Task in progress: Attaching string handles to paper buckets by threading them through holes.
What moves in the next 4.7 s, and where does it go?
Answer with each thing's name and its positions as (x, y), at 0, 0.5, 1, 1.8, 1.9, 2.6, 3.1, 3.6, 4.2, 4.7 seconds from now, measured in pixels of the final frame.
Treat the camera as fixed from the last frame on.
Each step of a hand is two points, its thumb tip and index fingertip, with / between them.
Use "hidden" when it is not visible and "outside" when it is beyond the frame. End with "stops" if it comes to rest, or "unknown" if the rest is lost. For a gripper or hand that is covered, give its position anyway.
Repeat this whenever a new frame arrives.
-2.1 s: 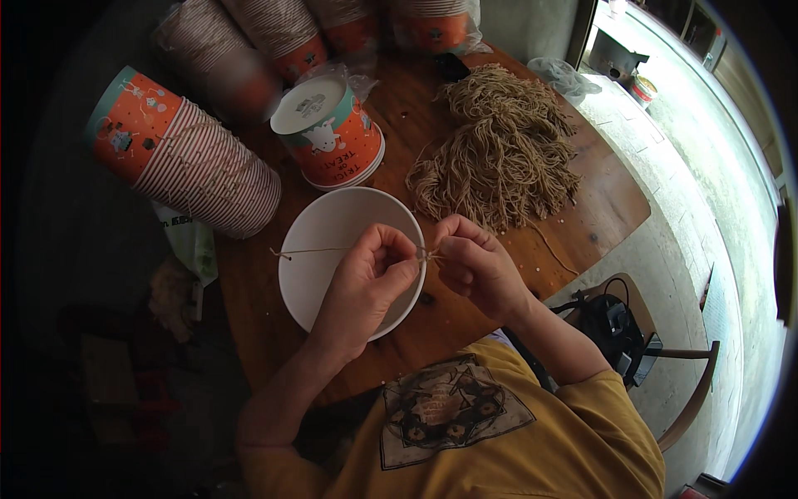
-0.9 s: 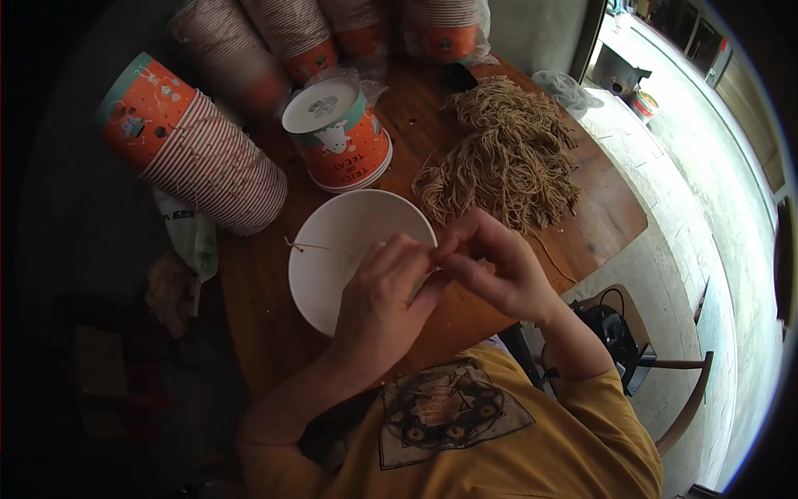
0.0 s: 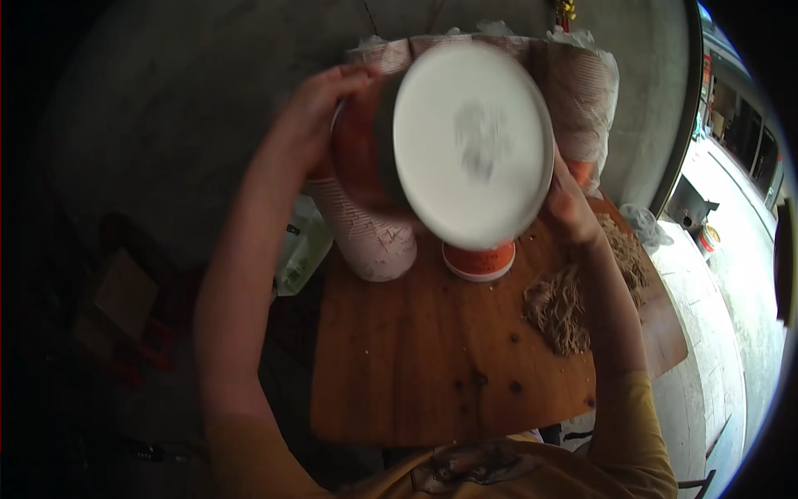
orange paper bucket: (443, 143) (317, 93) (335, 127) stops
orange paper bucket: (479, 258) (479, 258) (479, 258) (477, 228) (482, 227) (588, 226) (523, 321) (493, 305) (509, 291) (508, 289)
short stack of orange paper buckets: (479, 277) (479, 277) (479, 277) (463, 276) (467, 276) (478, 227) stops
piece of tan string: (610, 374) (610, 374) (610, 374) (610, 374) (610, 374) (610, 374) (610, 374) (605, 348) (546, 297) (547, 296)
left hand: (378, 83)/(387, 75) (262, 81)/(287, 78) (292, 142)/(304, 137) (431, 250)/(441, 247) (436, 248)/(444, 244) (439, 239)/(440, 234) (451, 307)/(458, 290) (454, 314)/(460, 307) (521, 319)/(524, 305) (525, 320)/(523, 313)
right hand: (559, 196)/(519, 110) (348, 31)/(348, 40) (348, 61)/(349, 79) (486, 223)/(476, 185) (492, 223)/(483, 184) (633, 238)/(632, 197) (540, 365)/(556, 310) (600, 365)/(608, 342) (559, 284)/(544, 269) (567, 276)/(556, 261)

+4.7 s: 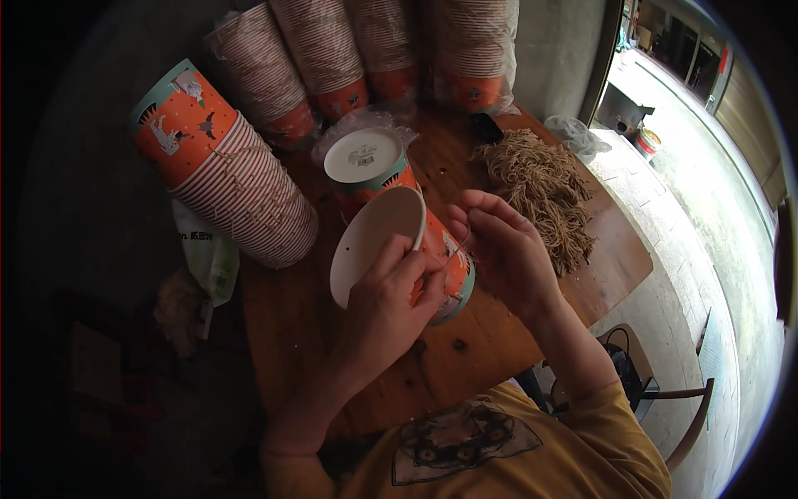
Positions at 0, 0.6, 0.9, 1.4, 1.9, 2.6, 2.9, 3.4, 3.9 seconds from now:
orange paper bucket: (400, 252) (397, 257) (396, 263) (397, 265) (394, 263) (395, 292) (371, 331) (378, 328) (378, 328)
piece of tan string: (459, 246) (432, 269) (426, 286) (419, 293) (411, 296) (449, 306) (479, 310) (427, 340) (423, 308)
left hand: (440, 279)/(434, 271) (422, 282)/(419, 274) (419, 297)/(413, 287) (387, 300)/(380, 271) (396, 303)/(393, 264) (434, 306)/(431, 297) (433, 340)/(426, 328) (410, 319)/(404, 316) (431, 291)/(432, 291)
right hand: (481, 213)/(463, 198) (439, 283)/(440, 268) (438, 295)/(438, 286) (426, 292)/(436, 285) (417, 291)/(426, 286) (448, 315)/(460, 303) (439, 344)/(440, 333) (455, 374)/(458, 368) (426, 311)/(433, 299)

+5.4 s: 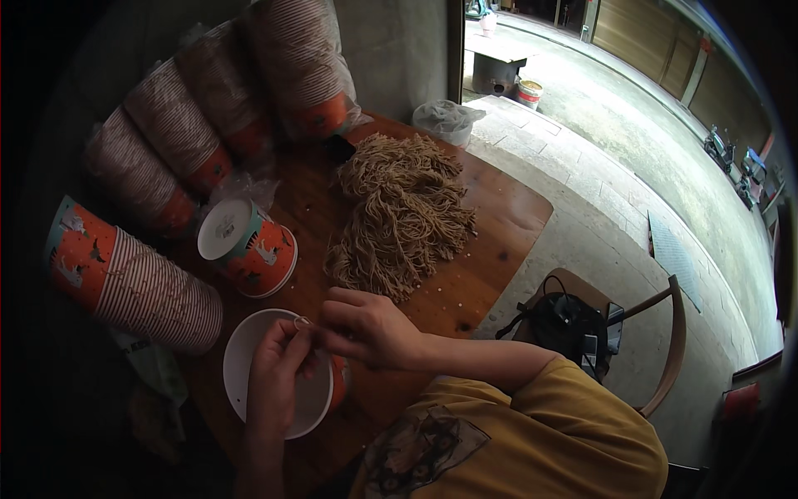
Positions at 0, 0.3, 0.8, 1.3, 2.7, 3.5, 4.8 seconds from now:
piece of tan string: (304, 323) (317, 332) (326, 337) (322, 329) (319, 330) (321, 337) (325, 336)
left hand: (304, 329)/(308, 331) (308, 339)/(312, 332) (320, 341)/(316, 332) (318, 341)/(311, 329) (323, 340)/(299, 308) (324, 342)/(303, 312) (322, 342)/(311, 337)
right hand: (323, 340)/(333, 330) (334, 364)/(328, 353) (323, 317)/(306, 303) (335, 334)/(323, 318) (329, 328)/(325, 318) (329, 335)/(330, 323) (334, 338)/(335, 328)

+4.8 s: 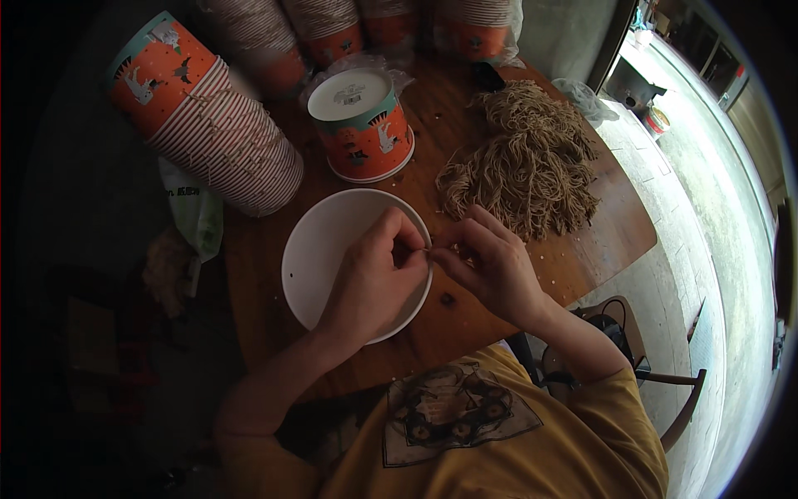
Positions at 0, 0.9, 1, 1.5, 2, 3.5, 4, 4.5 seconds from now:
right hand: (440, 256)/(445, 246) (435, 253)/(441, 252) (435, 255)/(441, 251) (435, 259)/(441, 251) (435, 248)/(440, 246) (446, 243)/(440, 243) stops

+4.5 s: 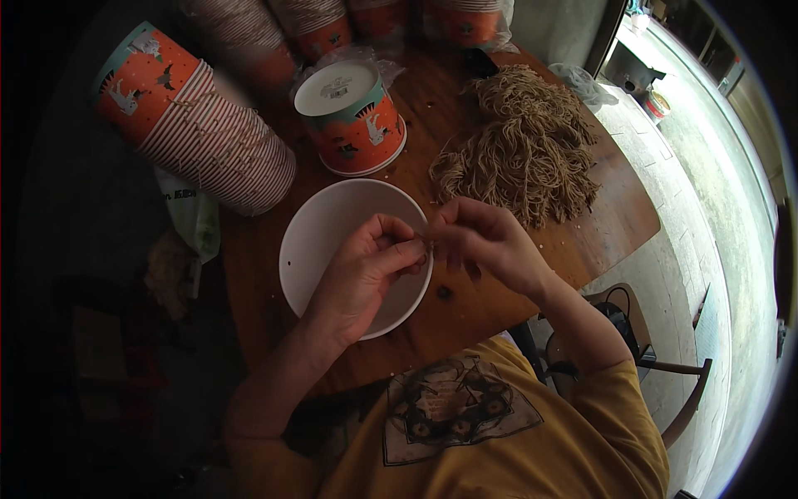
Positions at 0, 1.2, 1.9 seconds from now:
left hand: (416, 244)/(409, 233) (415, 258)/(412, 251) (412, 248)/(406, 241)
right hand: (443, 234)/(438, 236) (437, 255)/(434, 243) (439, 251)/(437, 249)

